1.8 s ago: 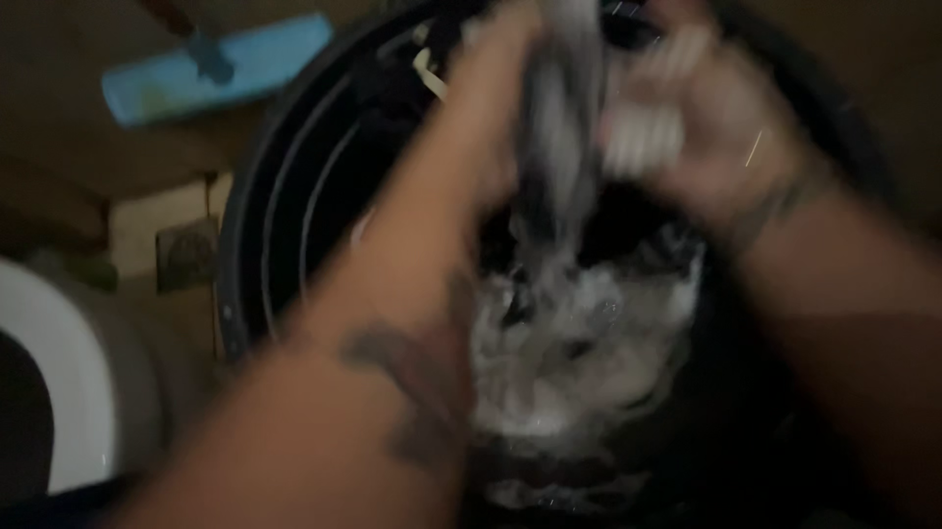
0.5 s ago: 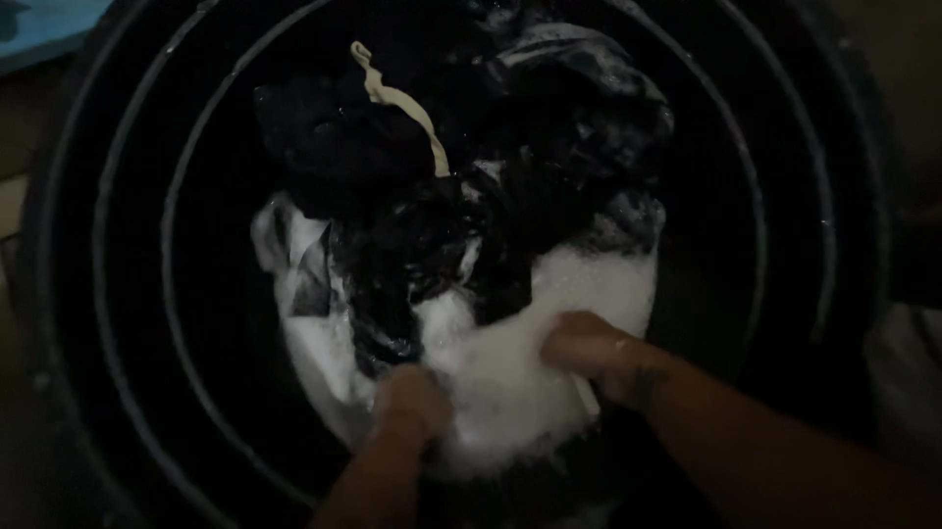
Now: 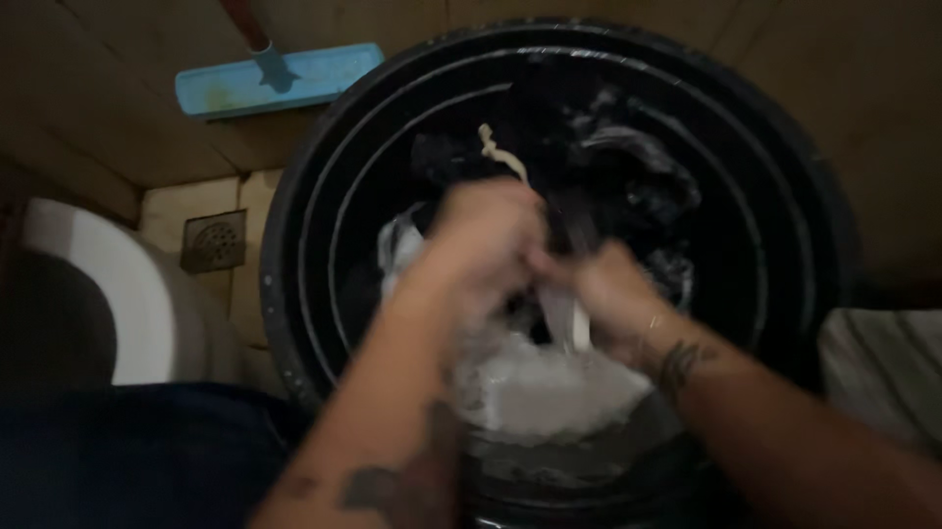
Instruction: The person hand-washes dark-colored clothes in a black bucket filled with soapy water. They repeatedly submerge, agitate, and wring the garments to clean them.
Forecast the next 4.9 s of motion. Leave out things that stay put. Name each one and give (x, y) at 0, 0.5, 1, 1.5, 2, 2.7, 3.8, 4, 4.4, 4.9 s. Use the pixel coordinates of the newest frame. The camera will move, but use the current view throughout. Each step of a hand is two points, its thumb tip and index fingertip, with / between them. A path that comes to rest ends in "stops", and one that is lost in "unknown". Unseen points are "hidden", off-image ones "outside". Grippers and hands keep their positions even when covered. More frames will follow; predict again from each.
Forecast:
white ridged soap bar: (580, 323) outside (734, 285) (778, 217) (734, 251) (804, 196) hidden hidden hidden hidden
black garment with small white logo: hidden hidden (558, 233) (634, 86) (589, 194) (637, 134) (543, 363) (537, 358) (525, 224) (505, 344)
dark soaked garment: (545, 279) (556, 86) (623, 267) (563, 317) stops
left hand: (533, 229)/(542, 216) (543, 186)/(497, 147) (566, 243)/(573, 235) (512, 138)/(534, 104) (589, 144)/(592, 140) (499, 194)/(469, 147) (567, 440)/(517, 370) (554, 428)/(511, 369) (615, 287)/(552, 239) (587, 394)/(549, 354)
right hand: (549, 247)/(536, 255) outside (651, 247)/(649, 218) (736, 89)/(734, 116) (655, 163)/(650, 105) (818, 107)/(837, 33) (596, 417)/(570, 356) (567, 406)/(564, 352) (572, 274)/(569, 221) (570, 401)/(554, 373)

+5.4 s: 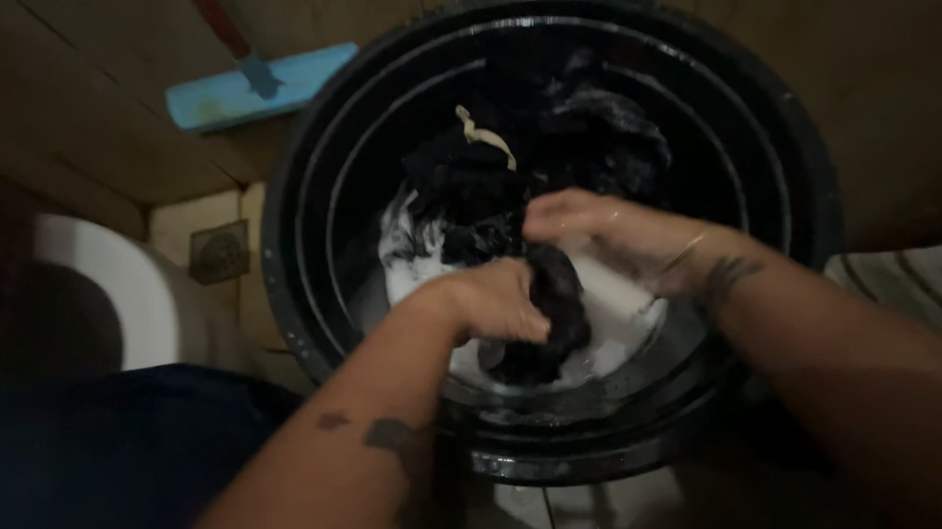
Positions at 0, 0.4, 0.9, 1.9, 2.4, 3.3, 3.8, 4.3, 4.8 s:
white ridged soap bar: hidden hidden hidden (610, 255) (565, 170) (488, 216) (610, 166) (531, 220) (608, 191)
black garment with small white logo: (542, 316) (498, 215) (544, 239) (491, 176) (510, 230) (520, 344) (587, 276) (552, 361) (531, 314)
left hand: (553, 343)/(541, 315) (474, 167)/(559, 182) (501, 197)/(564, 206) (323, 77)/(409, 43) (429, 103)/(487, 92) (534, 198)/(573, 191) (553, 207)/(582, 203) (506, 209)/(548, 216) (504, 222)/(516, 253)
right hand: (543, 233)/(532, 232) (556, 196)/(525, 181) (521, 192)/(499, 183) (589, 159)/(548, 181) (533, 218)/(526, 176) (517, 209)/(524, 211) (560, 179)/(557, 183) (499, 218)/(520, 202) (634, 169)/(631, 185)

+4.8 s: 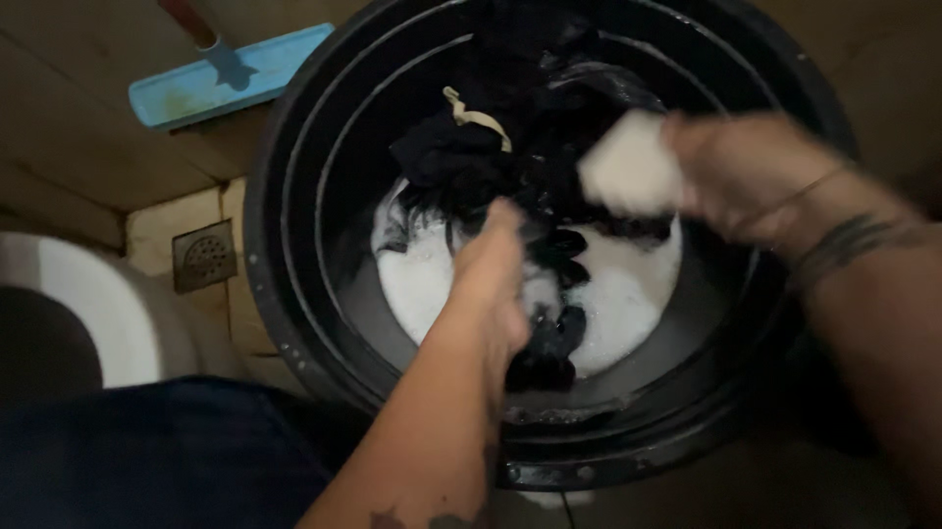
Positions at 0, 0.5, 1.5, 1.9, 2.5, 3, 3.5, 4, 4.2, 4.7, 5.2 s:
white ridged soap bar: (630, 165) hidden hidden hidden (496, 162) stops
black garment with small white logo: (542, 301) (551, 152) (521, 162) (561, 346) (569, 271) (562, 126) (623, 203) (576, 191) (573, 202) (559, 119) (534, 291)
left hand: (510, 202)/(522, 236) (429, 37)/(493, 53) (364, 33)/(412, 43) (563, 138)/(583, 146) (501, 94)/(567, 113) (266, 56)/(479, 25) (543, 65)/(593, 91) (464, 37)/(483, 80) (605, 220)/(586, 213) outside (517, 115)/(548, 127)
right hand: (655, 138)/(648, 156) (747, 39)/(692, 56) (655, 167)/(660, 149) (531, 149)/(509, 126) (620, 167)/(640, 152) (716, 98)/(680, 72) (569, 82)/(582, 117) (670, 97)/(647, 132) (605, 83)/(560, 110) (589, 221)/(583, 228) (488, 162)/(484, 151)

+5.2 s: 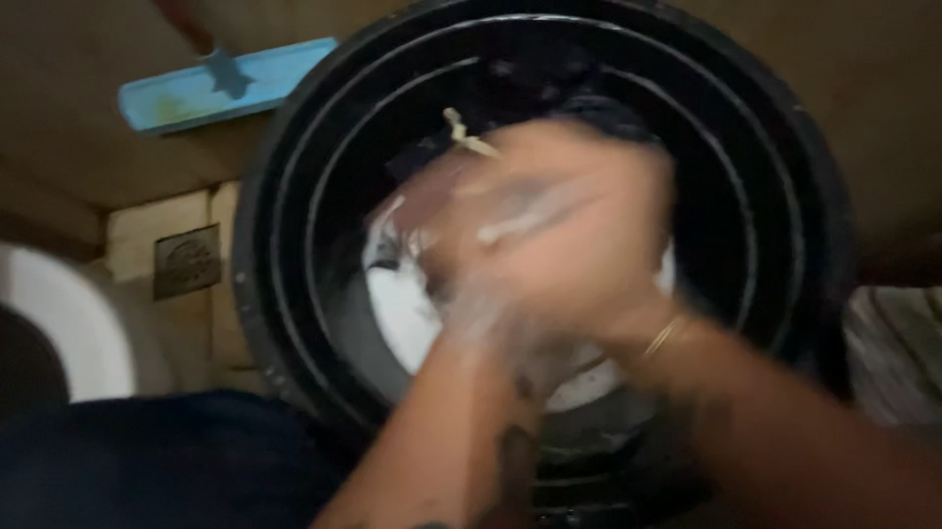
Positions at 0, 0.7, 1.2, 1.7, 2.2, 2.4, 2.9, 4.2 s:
black garment with small white logo: (537, 331) (576, 264) (591, 261) (565, 208) (557, 215) (488, 286) (571, 279) (658, 224)
left hand: (526, 148)/(556, 160) (595, 218)/(586, 213) (565, 170)/(579, 181) (528, 152)/(529, 159) (519, 177)/(545, 181) (496, 254)/(530, 266) (563, 203)/(584, 206) (693, 178)/(696, 182)
right hand: (500, 203)/(497, 191) (631, 76)/(592, 129) (571, 220)/(571, 153) (589, 233)/(578, 237) (579, 148)/(536, 184) (453, 217)/(485, 312) (565, 194)/(557, 233) (572, 262)/(569, 241)

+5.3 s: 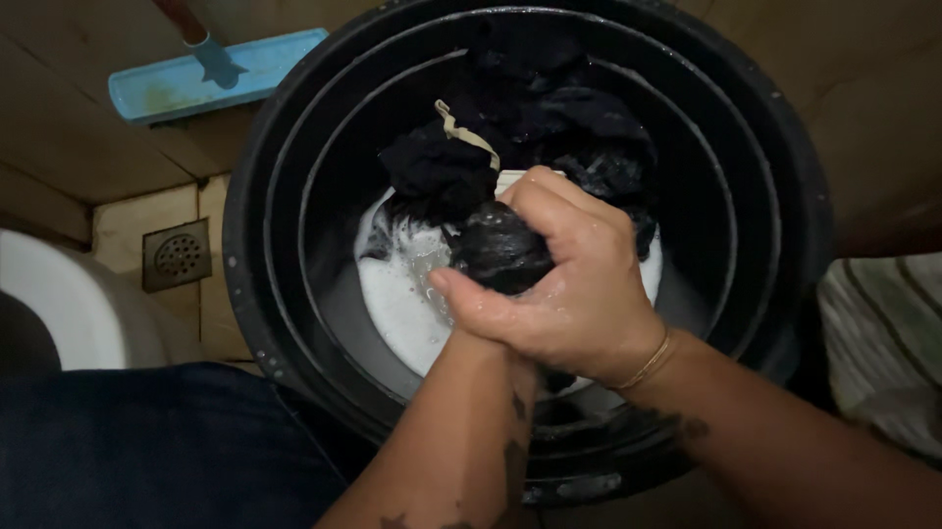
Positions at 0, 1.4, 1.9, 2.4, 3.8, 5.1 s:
black garment with small white logo: (500, 250) (600, 231) (591, 178) (552, 208) (569, 156) (523, 215)
left hand: (519, 215)/(546, 214) (571, 175)/(587, 191) (597, 242)/(586, 245) (419, 55)/(517, 48) (499, 50)/(559, 51) (387, 128)/(506, 146)
right hand: (442, 279)/(487, 243) (615, 136)/(603, 158) outside/(606, 65) (579, 233)/(580, 146) (597, 235)/(588, 225) (650, 75)/(613, 118)

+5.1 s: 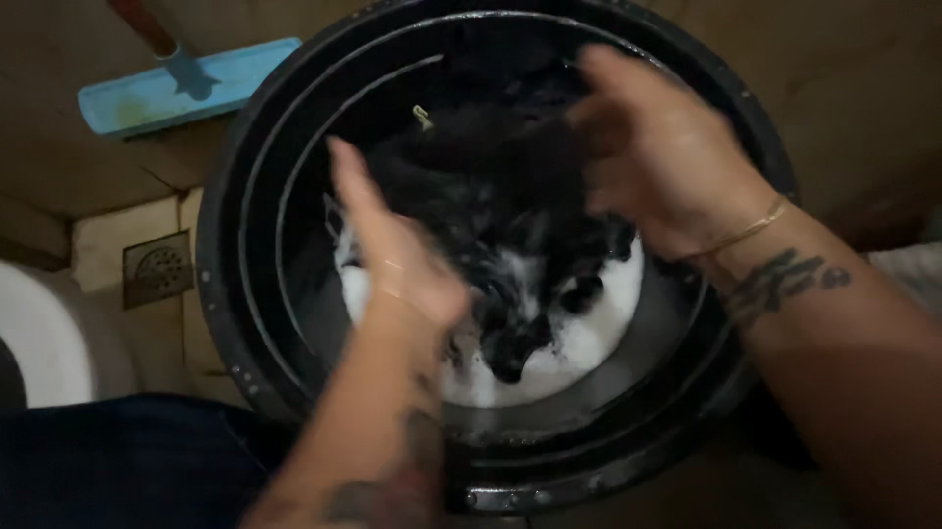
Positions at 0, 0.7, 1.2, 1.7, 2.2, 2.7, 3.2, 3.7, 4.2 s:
white ridged soap bar: hidden (499, 195) (480, 205) (453, 219) (625, 247) (517, 167) (517, 167) (517, 167) hidden
black garment with small white logo: (493, 220) (434, 256) (446, 252) (420, 275) (569, 253) (479, 225) (536, 231) (544, 256) (534, 222)
left hand: (348, 137)/(476, 151) (453, 240)/(469, 236) (467, 235)/(474, 239) (481, 177)/(528, 182) (511, 134)/(570, 160) (386, 108)/(476, 120) (468, 112)/(523, 116) (480, 123)/(521, 146) (376, 13)/(468, 29)
right hand: (612, 77)/(580, 121) (517, 232)/(482, 185) (579, 231)/(557, 238) (498, 191)/(506, 186) (574, 182)/(558, 210) (587, 152)/(580, 131) (471, 103)/(465, 111) (530, 165)/(545, 155) (591, 109)/(583, 129)

